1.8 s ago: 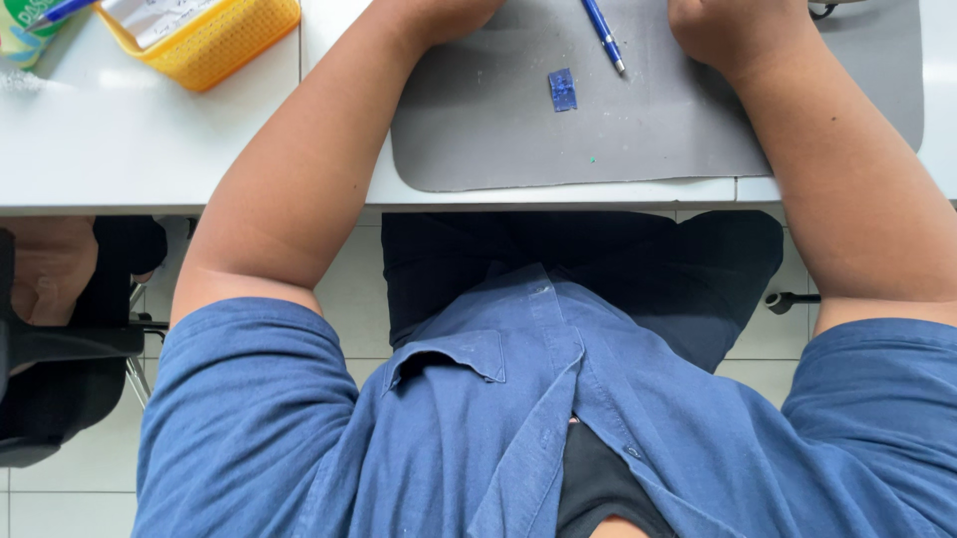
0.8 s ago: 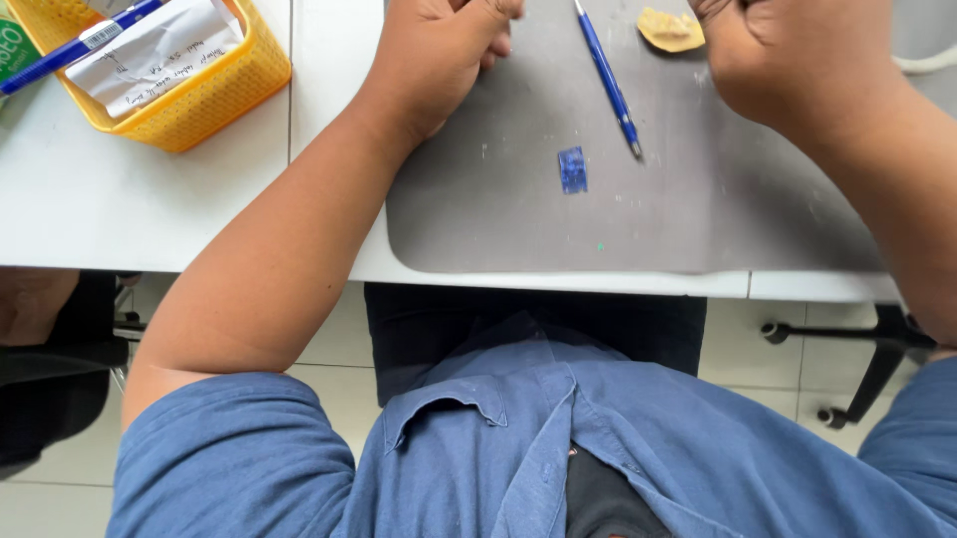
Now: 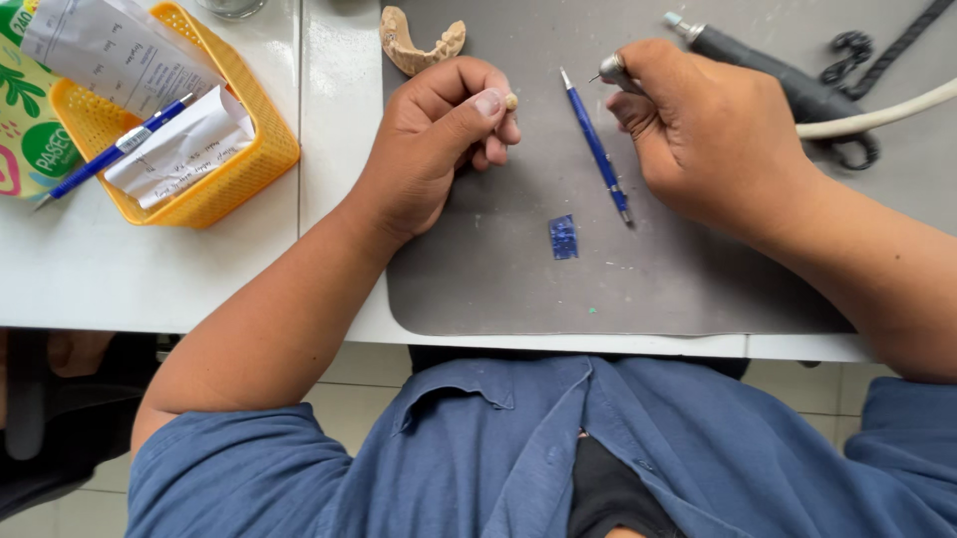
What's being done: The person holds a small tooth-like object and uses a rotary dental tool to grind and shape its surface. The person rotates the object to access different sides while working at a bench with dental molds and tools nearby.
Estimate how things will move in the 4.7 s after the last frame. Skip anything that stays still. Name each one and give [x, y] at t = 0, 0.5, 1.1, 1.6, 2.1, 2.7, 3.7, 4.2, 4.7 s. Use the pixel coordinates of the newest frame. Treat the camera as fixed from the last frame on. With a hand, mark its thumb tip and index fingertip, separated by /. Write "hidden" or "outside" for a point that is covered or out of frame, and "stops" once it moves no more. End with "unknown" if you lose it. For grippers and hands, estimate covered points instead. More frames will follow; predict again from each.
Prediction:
small ivory dental crown: [511, 102] [511, 52] hidden hidden [561, 96] [567, 110] [561, 155] [564, 141] [574, 157]
silver dental handpiece: [628, 78] [682, 102] [635, 128] [598, 149] [616, 144] [603, 157] [642, 180] [728, 126] [707, 164]
left hand: [491, 90]/[499, 104] [499, 59]/[510, 73] [582, 152]/[576, 152] [564, 116]/[564, 132] [546, 87]/[555, 109] [553, 98]/[556, 110] [543, 147]/[538, 162] [544, 127]/[560, 153] [552, 145]/[571, 167]
right hand: [613, 92]/[620, 72] [668, 126]/[684, 83] [597, 164]/[613, 157] [608, 170]/[599, 146] [633, 162]/[565, 139] [605, 167]/[603, 143] [623, 196]/[617, 180] [679, 130]/[690, 98] [600, 169]/[621, 144]

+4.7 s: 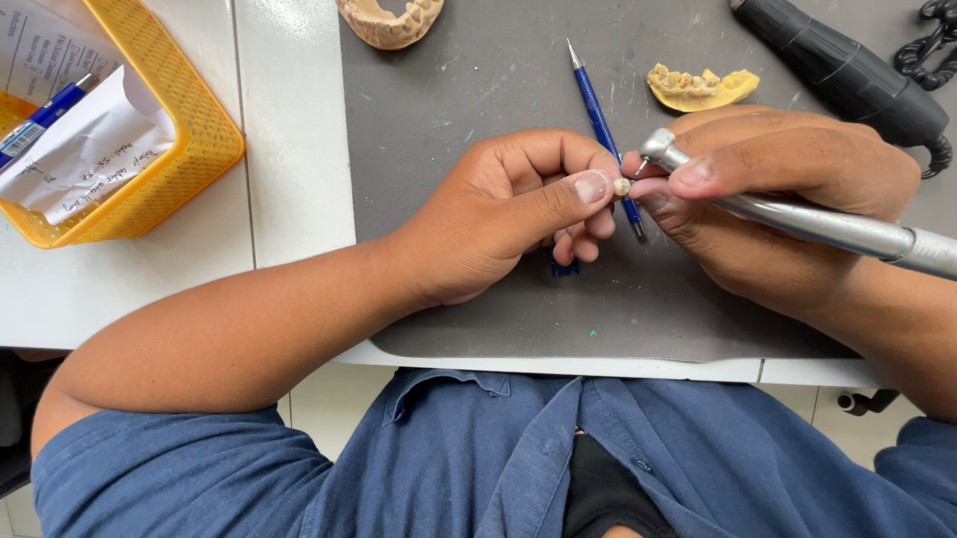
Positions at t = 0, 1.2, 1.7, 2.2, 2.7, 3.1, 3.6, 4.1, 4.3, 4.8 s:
small ivory dental crown: [622, 187] [612, 154] [601, 152] [612, 161] [615, 167] [626, 176] [636, 185] [621, 180] [620, 170] [614, 191]
silver dental handpiece: [808, 221] [800, 185] [810, 192] [819, 183] [805, 194] [802, 190] [788, 192] [783, 198] [785, 206] [776, 189]
left hand: [597, 174]/[616, 193] [584, 159]/[594, 161] [578, 151]/[592, 154] [589, 156]/[598, 166] [591, 160]/[606, 176] [605, 169]/[622, 184] [611, 176]/[618, 199] [602, 166]/[619, 189] [595, 163]/[614, 187] [596, 178]/[603, 205]
right hand: [655, 203]/[690, 184] [642, 185]/[654, 167] [676, 181]/[708, 176] [695, 179]/[723, 166] [689, 179]/[731, 166] [698, 176]/[721, 183] [686, 175]/[692, 186] [687, 183]/[702, 191] [693, 187]/[705, 189] [678, 179]/[672, 160]

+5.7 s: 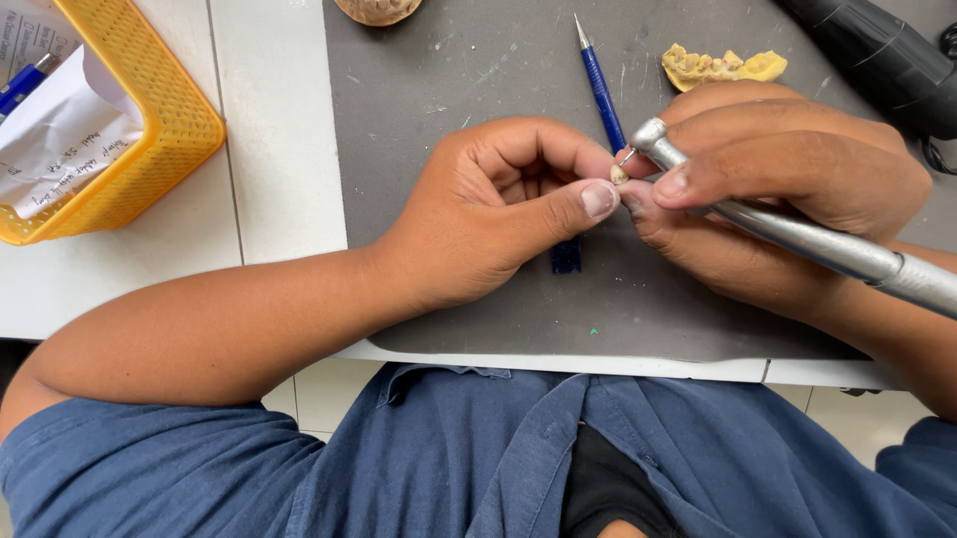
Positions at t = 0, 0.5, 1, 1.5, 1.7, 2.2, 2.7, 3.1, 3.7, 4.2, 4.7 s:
small ivory dental crown: [618, 175] [609, 174] [607, 185] [624, 175] [616, 179] [630, 185] [630, 192] [626, 203] [633, 207] stops
silver dental handpiece: [800, 236] [804, 257] [817, 252] [831, 252] [821, 233] [808, 239] [806, 263] [804, 264] [803, 276] [803, 290] [806, 293]
left hand: [595, 194]/[606, 185] [591, 195]/[606, 180] [587, 201]/[593, 200] [597, 196]/[602, 195] [595, 199]/[599, 198] [604, 206]/[608, 204] [606, 213]/[610, 207] [607, 219]/[608, 216] [611, 216]/[610, 219] stops
right hand: [635, 223]/[670, 184] [623, 212]/[661, 194] [708, 215]/[732, 158] [689, 220]/[718, 165] [681, 202]/[693, 191] [694, 195]/[686, 185] [702, 209]/[669, 220] [699, 205]/[666, 218] [695, 234]/[680, 220] [694, 230]/[669, 214] [695, 233]/[673, 214]

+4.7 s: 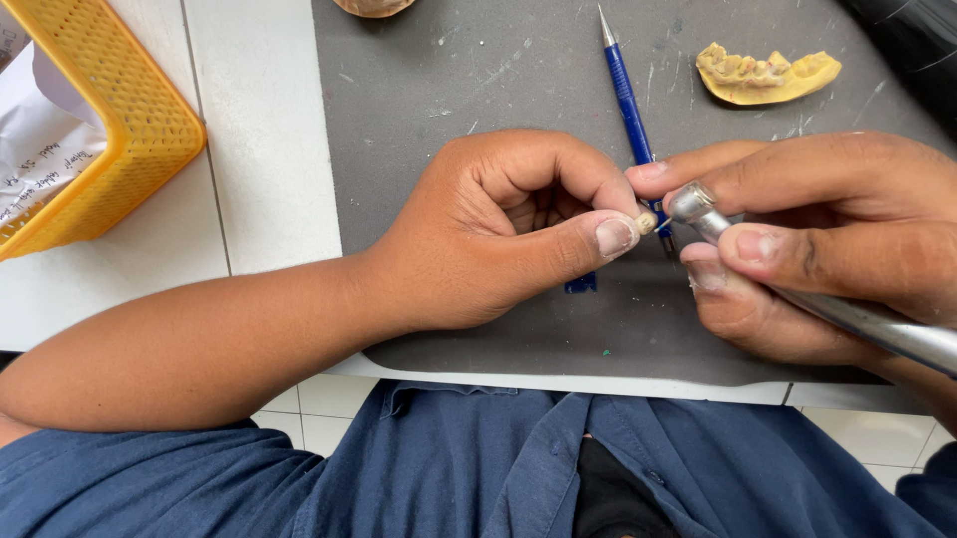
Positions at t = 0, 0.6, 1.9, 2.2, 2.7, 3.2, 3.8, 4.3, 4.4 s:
right hand: [711, 239]/[687, 216] [721, 249]/[683, 227] [708, 251]/[691, 246] [706, 269]/[715, 237] [695, 265]/[699, 238] [699, 254]/[691, 254] [703, 259]/[702, 246] [699, 257]/[683, 254] [708, 256]/[701, 249]

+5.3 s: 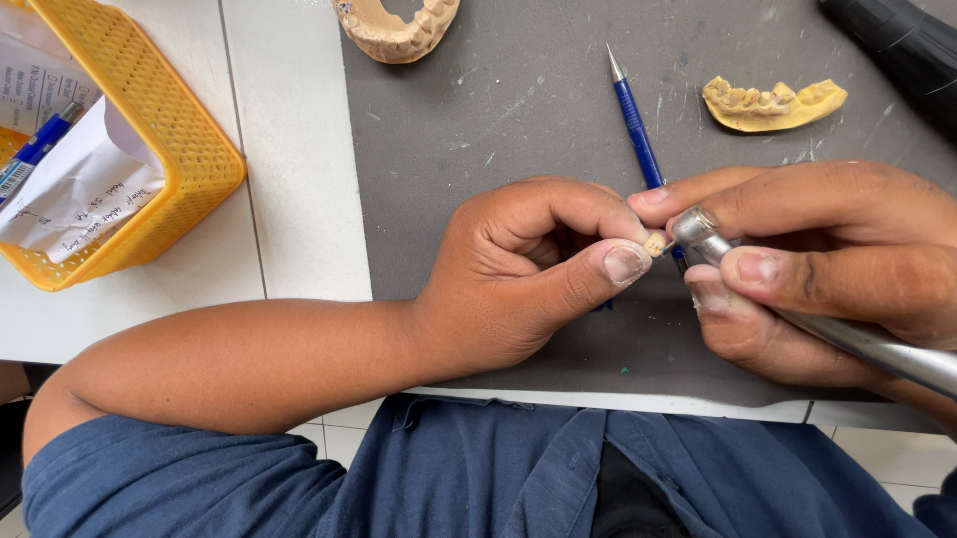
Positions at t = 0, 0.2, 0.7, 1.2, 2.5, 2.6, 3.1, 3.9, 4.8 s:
right hand: [713, 291]/[718, 261] [715, 291]/[716, 264] [714, 295]/[716, 262] [724, 276]/[698, 249] [730, 271]/[700, 257] [727, 275]/[695, 256] [723, 275]/[690, 261] [728, 272]/[695, 262] [734, 276]/[700, 264]

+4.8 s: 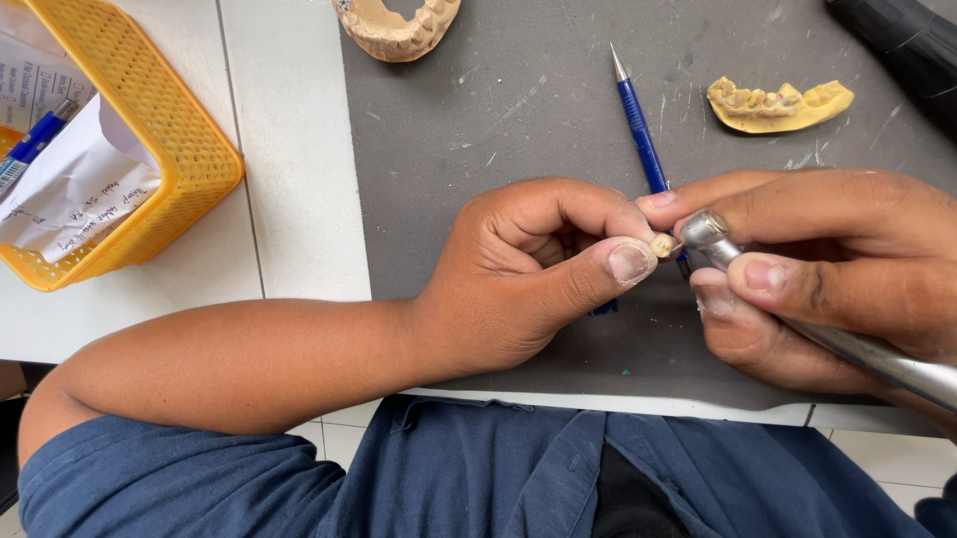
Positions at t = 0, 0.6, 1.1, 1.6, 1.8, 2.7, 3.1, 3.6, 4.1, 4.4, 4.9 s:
silver dental handpiece: [837, 341] [837, 342] [845, 349] [849, 370] [847, 374] [838, 369] [841, 372] [840, 370] [839, 371] [837, 350] [825, 361]
right hand: [738, 277]/[704, 264] [738, 280]/[700, 270] [746, 286]/[700, 273] [765, 301]/[711, 256] [753, 299]/[699, 261] [727, 307]/[708, 254] [726, 305]/[719, 264] [723, 302]/[733, 281] [709, 304]/[705, 271] [714, 289]/[734, 282] [718, 292]/[714, 284]

